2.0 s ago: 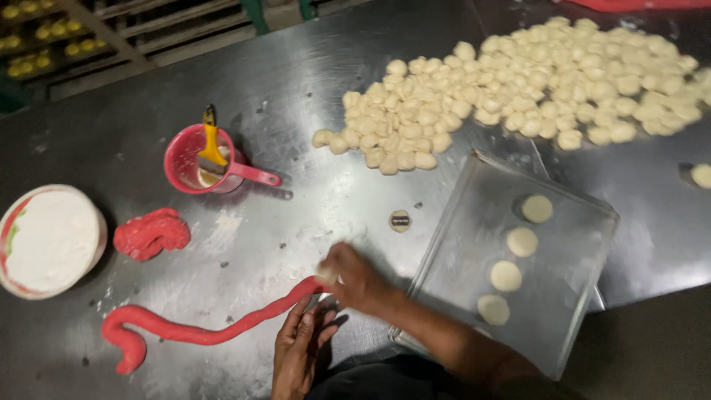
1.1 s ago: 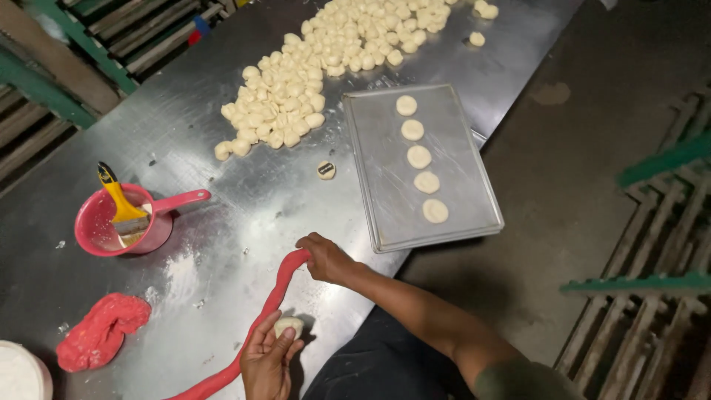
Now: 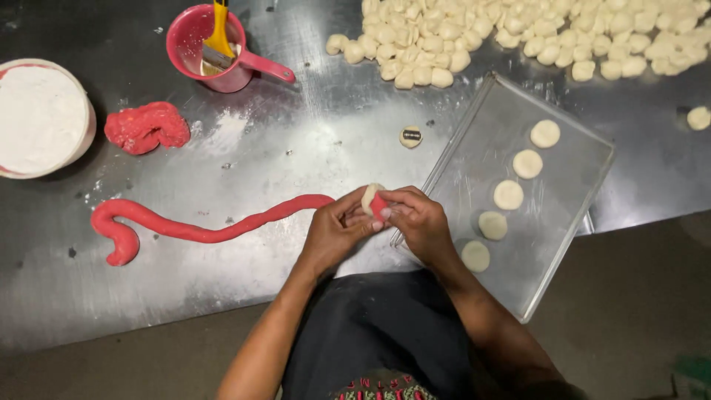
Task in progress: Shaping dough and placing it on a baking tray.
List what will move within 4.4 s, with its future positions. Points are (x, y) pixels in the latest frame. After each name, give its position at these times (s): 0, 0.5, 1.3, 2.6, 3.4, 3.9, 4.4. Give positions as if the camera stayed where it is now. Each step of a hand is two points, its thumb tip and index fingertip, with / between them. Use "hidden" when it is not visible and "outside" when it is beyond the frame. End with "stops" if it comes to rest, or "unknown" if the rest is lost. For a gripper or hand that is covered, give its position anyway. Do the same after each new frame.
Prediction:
pale dough piece: (372, 198) (351, 204) (344, 235) (343, 225) (554, 183) (595, 133) (601, 131)
small red dough piece: (379, 208) (354, 207) hidden hidden hidden hidden hidden
left hand: (381, 223)/(374, 188) (346, 205)/(344, 192) (332, 238)/(343, 233) (263, 213)/(271, 202) (356, 210)/(362, 203) (371, 157)/(371, 155) (370, 77)/(383, 52)
right hand: (384, 213)/(380, 197) (360, 219)/(352, 198) (332, 236)/(335, 230) (336, 185)/(368, 167) (577, 182)/(567, 170) (577, 143)/(606, 124) (646, 262)/(646, 255)

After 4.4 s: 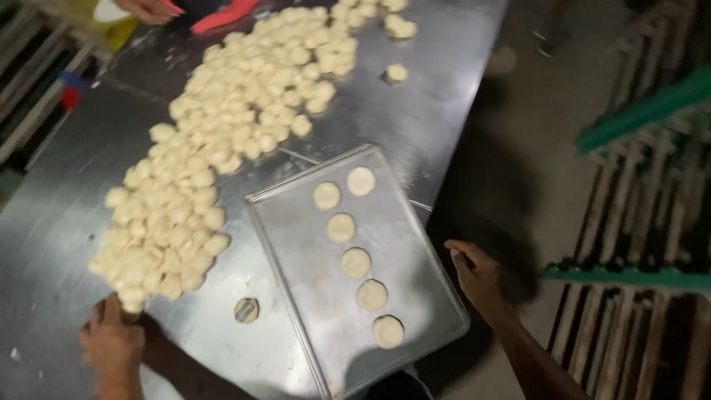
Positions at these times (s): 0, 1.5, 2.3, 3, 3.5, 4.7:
pale dough piece: (132, 302) outside outside outside outside (280, 398)
left hand: (129, 328)/(117, 300) outside outside outside outside (78, 320)/(53, 306)
right hand: (454, 251)/(450, 242) outside outside outside outside/(171, 394) (292, 369)/(282, 379)

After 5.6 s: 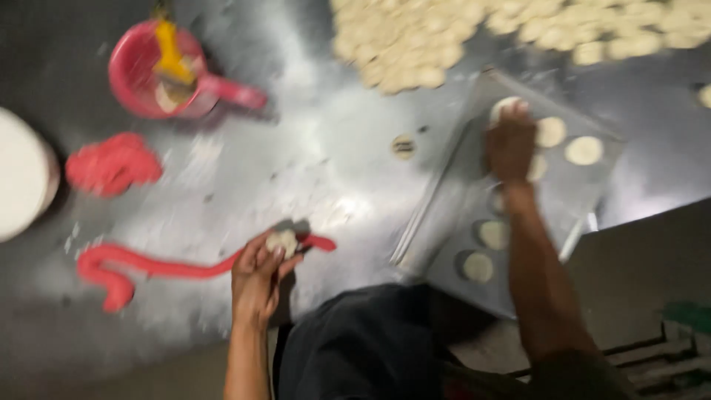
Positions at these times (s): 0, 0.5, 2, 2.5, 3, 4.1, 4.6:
pale dough piece: (508, 111) (523, 123) stops
pale dough piece: (281, 242) (278, 253) (339, 259) (331, 272) (365, 223) hidden (475, 219)
long red dough rope: (189, 271) (203, 257) (191, 264) stops
left hand: (279, 250)/(277, 231) (270, 258)/(271, 242) (339, 278)/(329, 251) (329, 301)/(325, 253) (209, 282)/(212, 255) (277, 239)/(280, 225) (360, 246)/(364, 234)
right hand: (486, 144)/(497, 124) (313, 260)/(317, 241) (352, 268)/(348, 257) (334, 270)/(332, 252) (363, 228)/(358, 221) (326, 174)/(346, 140) (485, 221)/(480, 207)

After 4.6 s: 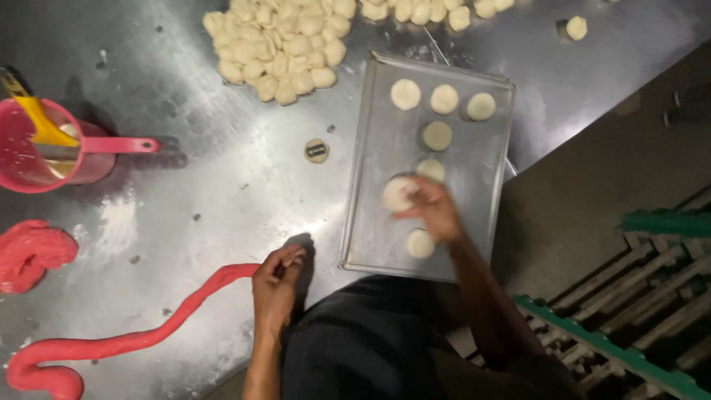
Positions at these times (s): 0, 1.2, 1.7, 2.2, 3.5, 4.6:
pale dough piece: (400, 194) (482, 128) stops
pale dough piece: hidden hidden (187, 249) outside (286, 311) (169, 319)
long red dough rope: (133, 341) (133, 341) (133, 341) (129, 324) (110, 338) (110, 338)
left hand: (298, 261)/(299, 248) (317, 25)/(301, 11) (189, 247)/(187, 233) (152, 361)/(151, 350) (296, 307)/(289, 273) (216, 294)/(210, 267)
right hand: (407, 194)/(399, 183) (517, 201)/(511, 197) (360, 215)/(355, 208) (219, 291)/(216, 275) (302, 290)/(292, 274) (216, 294)/(200, 281)

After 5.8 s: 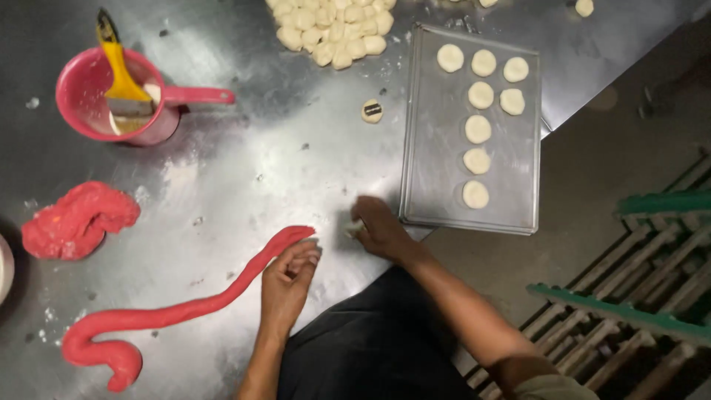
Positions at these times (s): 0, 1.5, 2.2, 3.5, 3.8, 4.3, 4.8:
pale dough piece: (355, 228) (468, 90) stops
pale dough piece: hidden hidden hidden (274, 276) (316, 225) (393, 207) (363, 209)
metal baking tray: (472, 130) (481, 137) (496, 125) stops
small red dough piece: hidden hidden hidden hidden (360, 204) (396, 221) (367, 211)
left hand: (312, 262)/(315, 244) (424, 164)/(418, 169) (366, 35)/(362, 23) (272, 278)/(269, 269) (313, 236)/(312, 217) (395, 228)/(391, 203) (372, 219)/(357, 206)
right hand: (356, 232)/(356, 215) (542, 163)/(538, 183) (580, 204)/(579, 199) (313, 241)/(309, 237) (370, 200)/(368, 195) (399, 222)/(399, 192) (378, 207)/(359, 191)

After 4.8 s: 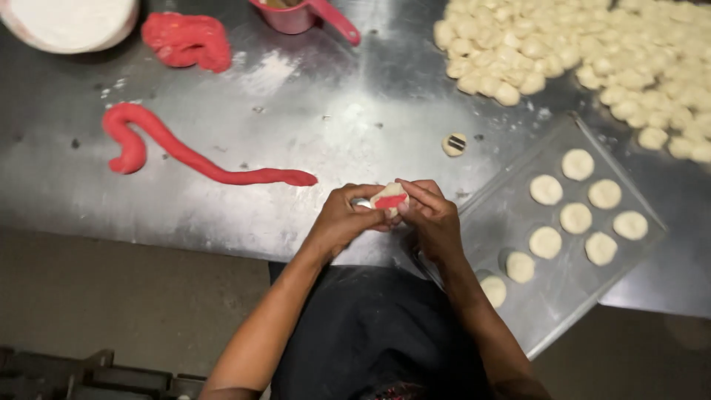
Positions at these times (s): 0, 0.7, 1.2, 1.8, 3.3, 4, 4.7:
pale dough piece: (389, 199) (371, 201) (397, 210) (383, 215) (621, 267) stops
pale dough piece: hidden hidden hidden hidden (588, 64) (497, 139) (269, 201)
long red dough rope: (198, 162) (198, 162) (198, 162) (198, 162) (198, 162) (198, 162) (236, 165)
left hand: (388, 210)/(386, 192) (371, 200)/(374, 201) (334, 197)/(351, 171) (322, 176)/(333, 163) (392, 226)/(394, 216) (423, 190)/(429, 175) (268, 202)/(273, 189)
right hand: (401, 206)/(397, 183) (370, 210)/(374, 195) (404, 213)/(406, 207) (391, 171)/(427, 160) (581, 65)/(593, 55) (498, 153)/(507, 133) (333, 193)/(337, 175)

